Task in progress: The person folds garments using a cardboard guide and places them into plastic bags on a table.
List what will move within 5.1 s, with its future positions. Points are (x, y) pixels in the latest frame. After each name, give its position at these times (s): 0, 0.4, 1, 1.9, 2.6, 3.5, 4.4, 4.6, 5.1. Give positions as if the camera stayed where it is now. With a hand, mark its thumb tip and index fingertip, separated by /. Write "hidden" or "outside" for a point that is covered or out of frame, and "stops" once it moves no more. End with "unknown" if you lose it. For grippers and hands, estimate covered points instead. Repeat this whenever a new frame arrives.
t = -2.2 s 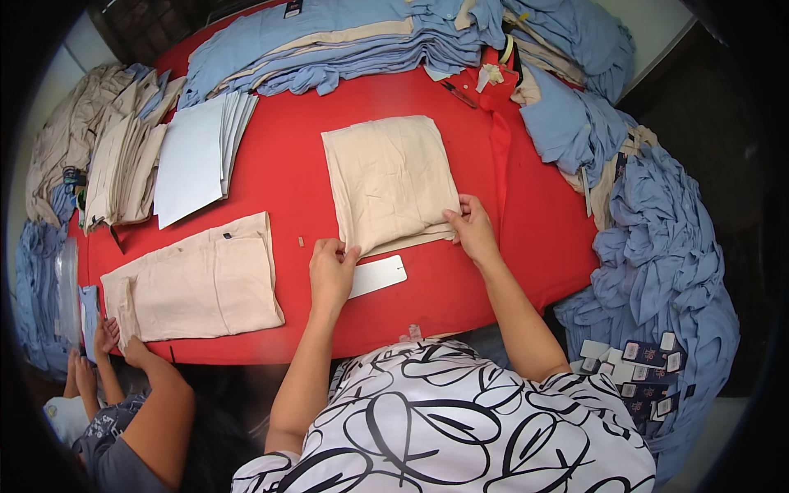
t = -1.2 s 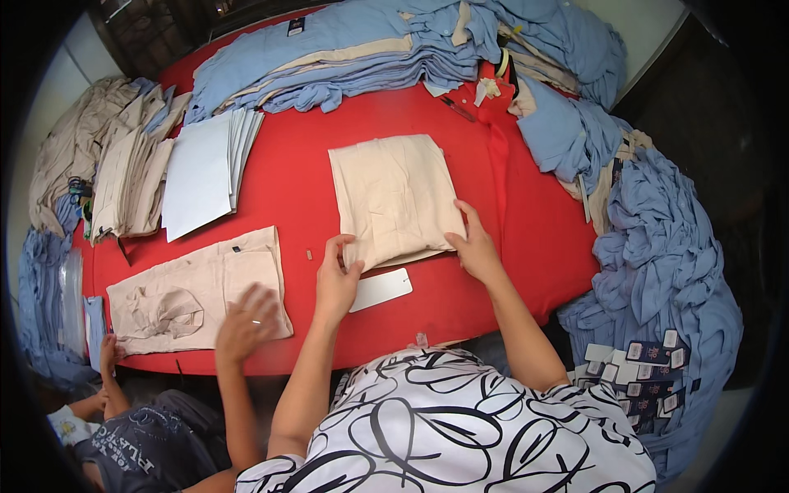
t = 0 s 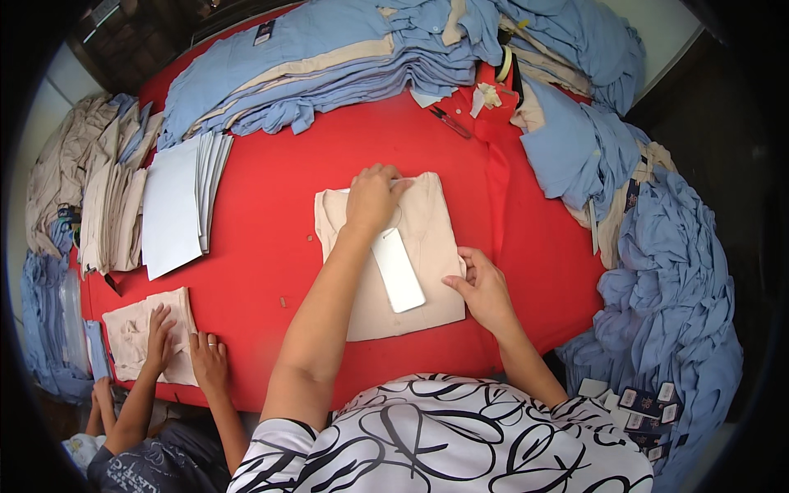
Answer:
clear plastic bag: hidden hidden hidden hidden hidden (476, 485) (484, 469) (494, 470) (537, 410)
cardboard sheet, white on one side and tan on the other: hidden hidden hidden hidden hidden (472, 467) (488, 466) (497, 465) (547, 405)
left hand: (411, 183)/(396, 181) (411, 181)/(396, 181) (436, 334)/(466, 305) outside (414, 308)/(420, 274) (473, 471)/(470, 461) (474, 452)/(471, 444) (481, 454)/(483, 447) (496, 418)/(504, 394)
right hand: (447, 274)/(454, 257) (450, 273)/(445, 283) (380, 261)/(400, 225) (415, 240)/(411, 223) (558, 379)/(566, 366) (461, 484)/(468, 484) (511, 483)/outside (510, 476)/(522, 488) (511, 479)/(520, 458)

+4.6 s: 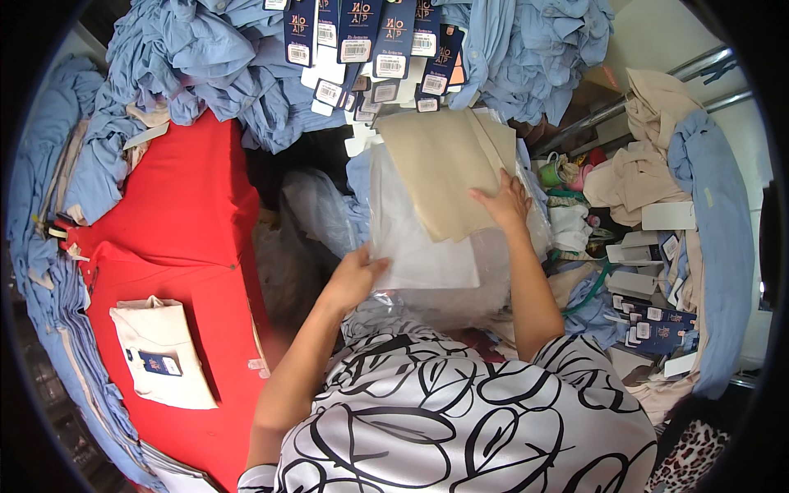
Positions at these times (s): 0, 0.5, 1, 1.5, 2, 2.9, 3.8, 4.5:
clear plastic bag: (425, 234) (295, 200) (204, 228) (170, 264) (186, 250) (126, 255) (151, 241) (69, 371)
cardboard sheet, white on one side and tan on the other: (417, 230) (290, 185) (200, 214) (165, 251) (176, 234) (149, 259) (156, 247) (148, 224)
left hand: (383, 259)/(384, 248) (300, 257)/(282, 240) (220, 285)/(205, 270) (190, 305)/(177, 293) (204, 246)/(193, 223) (139, 295)/(157, 253) (120, 318)/(119, 306) unknown
right hand: (472, 192)/(504, 171) (410, 231)/(384, 212) (327, 234)/(315, 219) (260, 264)/(228, 251) (239, 277)/(235, 273) (63, 184)/(58, 185) (188, 134)/(187, 125) (97, 219)/(85, 209)

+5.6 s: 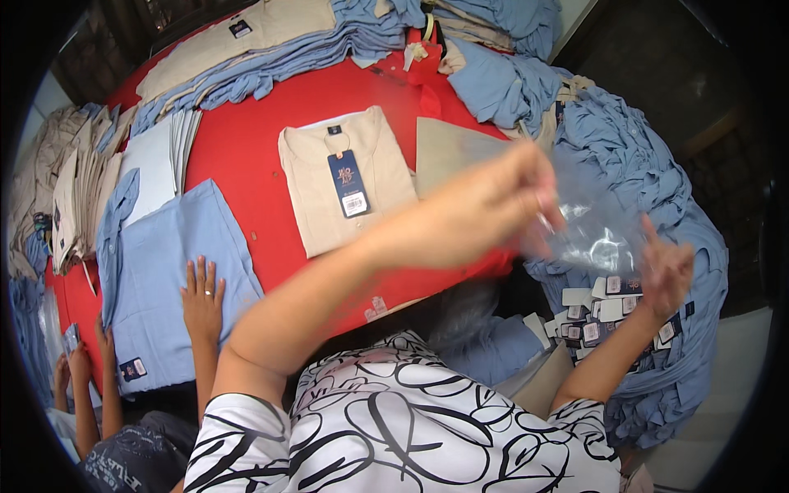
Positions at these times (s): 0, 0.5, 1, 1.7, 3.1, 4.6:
clear plastic bag: (582, 224) (407, 268) (478, 355) (367, 305) (367, 264) (365, 267)
left hand: (550, 195)/(540, 196) (349, 263)/(353, 262) (442, 338)/(443, 337) (299, 276)/(310, 282) (299, 231)/(292, 222) (321, 230)/(329, 218)
right hand: (667, 260)/(668, 258) (458, 220)/(457, 224) (510, 335)/(510, 338) (402, 222)/(397, 222) (414, 187)/(412, 186) (418, 200)/(421, 195)

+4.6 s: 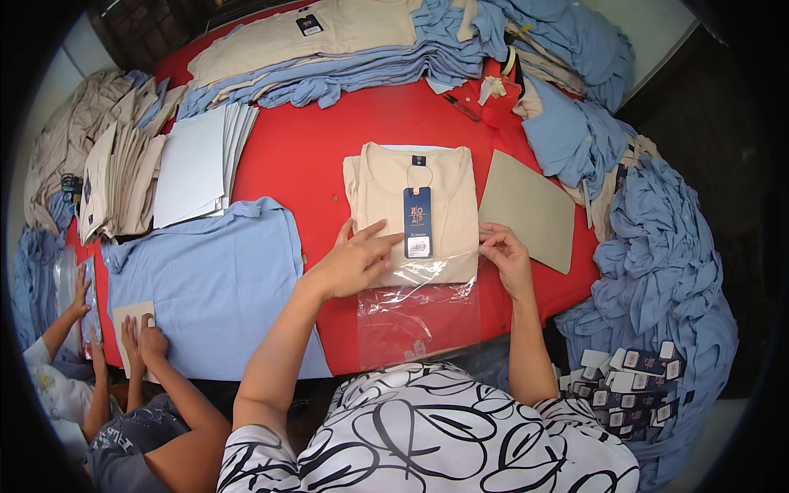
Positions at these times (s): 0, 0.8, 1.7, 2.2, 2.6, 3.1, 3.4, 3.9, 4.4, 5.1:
clear plastic bag: (418, 308) (426, 302) (409, 316) (412, 313) (424, 300) (425, 300) (429, 293) (433, 280) (424, 263) (421, 261)
left hand: (384, 266)/(393, 254) (368, 260)/(360, 259) (352, 274)/(351, 266) (367, 260)/(369, 245) (373, 269)/(363, 264) (374, 267)/(366, 261) (370, 259)/(367, 252) (382, 221)/(381, 227) (356, 185)/(353, 185) (360, 176)/(354, 183)
right hand: (481, 250)/(486, 247) (479, 236)/(481, 233) (478, 258)/(480, 258) (483, 246)/(484, 246) (485, 230)/(486, 229) (484, 230)/(485, 229) (479, 215)/(477, 213) (478, 200)/(472, 200) (458, 175)/(454, 176) (448, 184)/(449, 179)

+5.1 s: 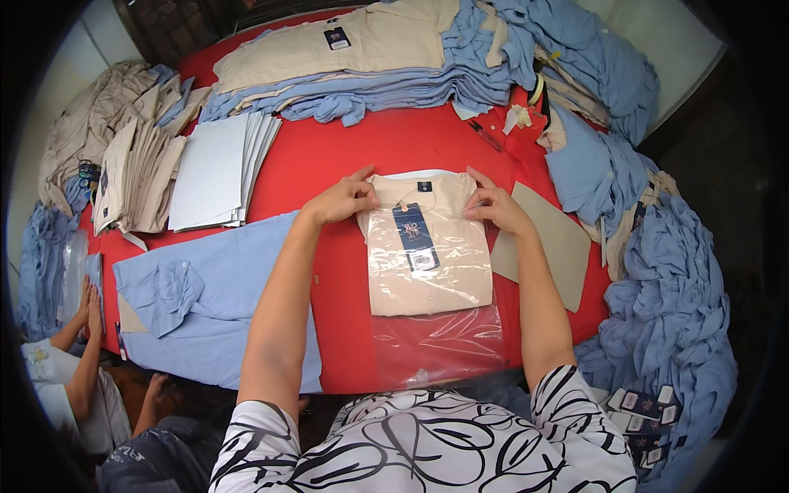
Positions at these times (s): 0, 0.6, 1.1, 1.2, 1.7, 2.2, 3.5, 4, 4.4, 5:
folded beige shirt with hang tag: (427, 244) (430, 263) (425, 263) (418, 263) (411, 238) (403, 199) (402, 224) stops
clear plastic bag: (433, 291) (434, 280) (424, 268) (418, 265) (412, 230) (412, 202) (407, 227) stops
left hand: (378, 201)/(372, 207) (370, 179)/(369, 188) (385, 194)/(376, 189) (388, 182)/(385, 181) (425, 140)/(423, 133) (500, 247)/(492, 219) (499, 295)/(507, 272) (389, 210)/(390, 188) (393, 212)/(389, 185) (392, 216)/(404, 198)
right hand: (466, 215)/(468, 210) (464, 181)/(464, 181) (470, 191)/(474, 167) (471, 190)/(473, 169) (510, 200)/(501, 179) (466, 300)/(469, 274) (447, 270)/(444, 246) (459, 256)/(442, 243) (430, 255)/(426, 221) (438, 270)/(433, 237)

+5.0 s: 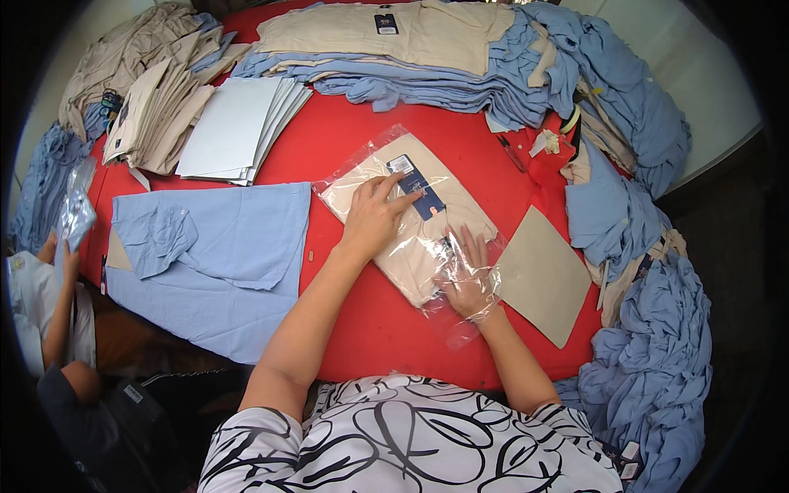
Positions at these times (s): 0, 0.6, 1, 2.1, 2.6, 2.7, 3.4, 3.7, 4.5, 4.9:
folded beige shirt with hang tag: (411, 218) (410, 219) (402, 215) (383, 208) (367, 215) (366, 217) (360, 221) (388, 203) (401, 176) (401, 178)
clear plastic bag: (417, 228) (417, 232) (406, 222) (394, 219) (378, 225) (374, 227) (374, 236) (398, 218) (407, 196) (406, 197)
left hand: (401, 209)/(417, 194) (407, 213)/(421, 192) (433, 274)/(436, 258) (459, 313)/(459, 288) (441, 328)/(442, 316) (440, 330)/(444, 317) (363, 236)/(364, 212) (388, 227)/(383, 195) (370, 247)/(372, 236) (379, 258)/(378, 250)
right hand: (434, 274)/(437, 240) (451, 293)/(458, 264) (461, 277)/(466, 259) (439, 268)/(445, 247) (419, 266)/(426, 248) (413, 258)/(421, 242) (409, 257)/(417, 235) (426, 246)/(433, 216) (415, 281)/(414, 252) (352, 168)/(359, 134)

